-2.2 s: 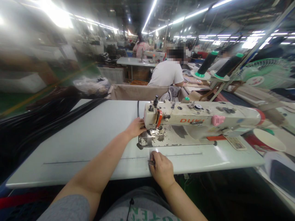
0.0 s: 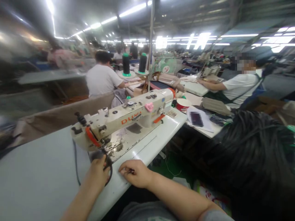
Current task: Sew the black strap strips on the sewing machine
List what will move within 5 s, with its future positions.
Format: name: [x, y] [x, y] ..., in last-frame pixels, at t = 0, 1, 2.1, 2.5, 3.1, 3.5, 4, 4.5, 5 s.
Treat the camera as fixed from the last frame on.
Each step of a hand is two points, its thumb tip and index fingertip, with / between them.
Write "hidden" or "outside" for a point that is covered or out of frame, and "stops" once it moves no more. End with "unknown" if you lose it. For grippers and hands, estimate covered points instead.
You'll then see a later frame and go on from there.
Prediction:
black strap strip: [110, 172] [115, 176] [113, 176] [116, 175] [118, 175] [116, 174] [118, 176] [115, 168] [107, 156]
black strap strip: hidden [218, 142] [204, 153] [205, 147] [205, 148] [207, 145] [194, 144] [177, 146] [147, 154]
small thread snips: [129, 171] [209, 149] [184, 165] [185, 159] [186, 159] [186, 153] [176, 151] [168, 152] [155, 166]
left hand: [106, 163]/[106, 156] [116, 173]/[113, 163] [112, 169]/[113, 162] [112, 167]/[113, 161] [114, 167]/[113, 161] [104, 172]/[111, 162] [108, 170]/[112, 161] [108, 170]/[112, 162] [109, 167]/[113, 159]
right hand: [124, 172]/[120, 173] [204, 146]/[209, 148] [177, 160]/[181, 163] [183, 151]/[184, 155] [184, 150]/[184, 153] [187, 144]/[183, 148] [177, 142]/[173, 145] [169, 144]/[166, 150] [147, 168]/[146, 162]

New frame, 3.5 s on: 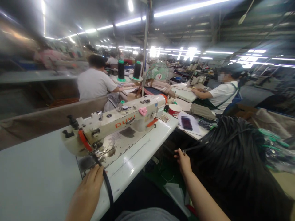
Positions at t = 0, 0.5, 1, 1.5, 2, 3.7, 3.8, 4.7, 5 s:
black strap strip: [106, 180] [109, 183] [106, 174] [98, 161] [78, 139] hidden hidden [65, 139] [46, 152]
black strap strip: [196, 147] [184, 146] [168, 148] [140, 157] [129, 160] [99, 165] [99, 165] [94, 163] [88, 162]
small thread snips: [177, 155] [168, 154] [161, 155] [148, 169] [142, 172] [111, 171] [110, 171] [110, 168] [98, 175]
left hand: [94, 179]/[102, 168] [98, 177]/[103, 167] [99, 176]/[103, 167] [99, 173]/[105, 164] [98, 172]/[104, 164] [92, 147]/[92, 140] [91, 147]/[92, 140] [72, 143]/[77, 146] [62, 160]/[61, 166]
right hand: [178, 147]/[175, 150] [169, 144]/[165, 148] [161, 147]/[158, 153] [140, 171]/[138, 165] [134, 175]/[132, 168] [107, 174]/[104, 165] [106, 173]/[104, 165] [104, 169]/[102, 162] [90, 176]/[91, 179]

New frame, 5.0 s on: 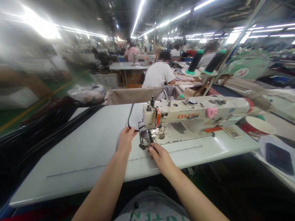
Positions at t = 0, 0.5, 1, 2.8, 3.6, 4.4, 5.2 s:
black strap strip: [130, 117] [118, 126] [116, 128] hidden hidden hidden hidden
black strap strip: [150, 136] [140, 129] [148, 133] [148, 132] [151, 140] stops
small thread snips: [153, 149] [137, 144] [136, 144] [155, 151] [154, 156] [153, 158] [155, 159]
left hand: [135, 126]/[133, 129] [126, 141]/[124, 142] [123, 148]/[122, 147] unknown
right hand: [149, 147]/[148, 149] [137, 140]/[136, 148] [134, 145]/[137, 148] [155, 150]/[154, 142] [156, 154]/[154, 144] [153, 158]/[155, 145] [157, 158]/[154, 150]

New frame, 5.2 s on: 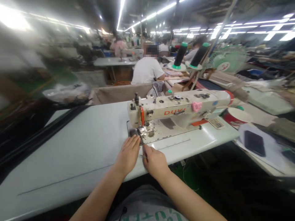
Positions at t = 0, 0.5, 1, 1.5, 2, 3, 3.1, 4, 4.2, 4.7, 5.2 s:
black strap strip: [141, 139] [138, 133] [138, 131] [135, 127] [127, 111] [121, 118] [121, 118] [138, 149] [139, 148] [141, 154] [140, 153]
small thread snips: [145, 157] [146, 157] [145, 156] [145, 158] [145, 159] [145, 159] [145, 159] [154, 158] [174, 162] [247, 191] [236, 190]
left hand: [138, 147]/[141, 139] [139, 142]/[140, 135] [139, 141]/[140, 133] [134, 130]/[137, 126] [135, 128]/[137, 126] [134, 134]/[136, 132] [135, 135]/[137, 134] [137, 143]/[136, 137] [137, 147]/[135, 138] [144, 151]/[141, 143] [140, 150]/[141, 143]
right hand: [147, 156]/[144, 149] [147, 155]/[144, 148] [147, 155]/[143, 149] [147, 154]/[144, 152] [147, 155]/[144, 153] [147, 156]/[144, 153] [147, 155]/[144, 152] [151, 159]/[148, 156] [176, 158]/[169, 160] [244, 181]/[239, 182] unknown

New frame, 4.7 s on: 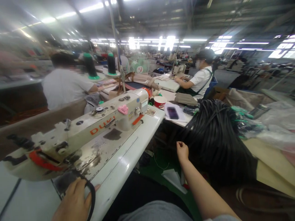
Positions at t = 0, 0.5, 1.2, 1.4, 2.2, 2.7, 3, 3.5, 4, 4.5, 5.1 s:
black strap strip: [93, 193] [91, 193] [90, 194] [93, 194] [96, 195] [96, 197] [97, 195] [99, 194] [91, 184] [81, 176] [35, 150]
black strap strip: hidden hidden [183, 139] [182, 140] [188, 134] [184, 133] [182, 133] [177, 131] [162, 130] [147, 136] [127, 171]
small thread snips: [180, 144] [176, 148] [172, 153] [170, 157] [173, 150] [169, 147] [167, 148] [164, 144] [156, 142] [144, 159] [134, 185]
left hand: [94, 186]/[88, 179] [89, 189]/[88, 179] [88, 187]/[88, 179] [90, 186]/[90, 179] [91, 183]/[90, 179] [88, 187]/[91, 178] [86, 193]/[90, 179] [85, 192]/[89, 180] [86, 192]/[88, 181] [89, 187]/[89, 179] [82, 183]/[83, 175]

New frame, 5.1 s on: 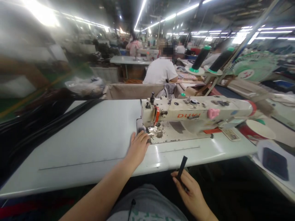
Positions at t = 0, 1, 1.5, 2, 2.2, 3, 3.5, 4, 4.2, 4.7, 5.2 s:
black strap strip: [141, 106] [142, 103] [142, 103] [143, 103] [143, 103] [125, 114] [113, 120] [109, 123] [109, 123] [110, 123] [38, 134]
black strap strip: [182, 168] [155, 150] [150, 141] [149, 139] [149, 139] [148, 137] [147, 135] [147, 135] [147, 135] [148, 135] [145, 129]
small thread snips: [183, 185] [163, 165] [156, 152] [156, 152] [155, 151] [146, 151] [132, 143] [126, 144] [130, 142] [151, 153] [151, 149]
left hand: [147, 142]/[150, 138] [144, 123]/[145, 117] [147, 123]/[147, 118] [145, 122]/[147, 118] [145, 122]/[147, 118] [132, 125]/[129, 126] [121, 140]/[119, 139] [116, 148]/[115, 147] [116, 148]/[115, 147] [98, 146]/[100, 143] outside
right hand: [175, 178]/[171, 175] [159, 163]/[156, 150] [153, 151]/[151, 143] [153, 151]/[150, 142] [153, 150]/[150, 142] [140, 151]/[140, 149] [131, 139]/[130, 147] [126, 142]/[126, 150] [128, 143]/[131, 148] [153, 150]/[151, 140] [151, 148]/[151, 139]

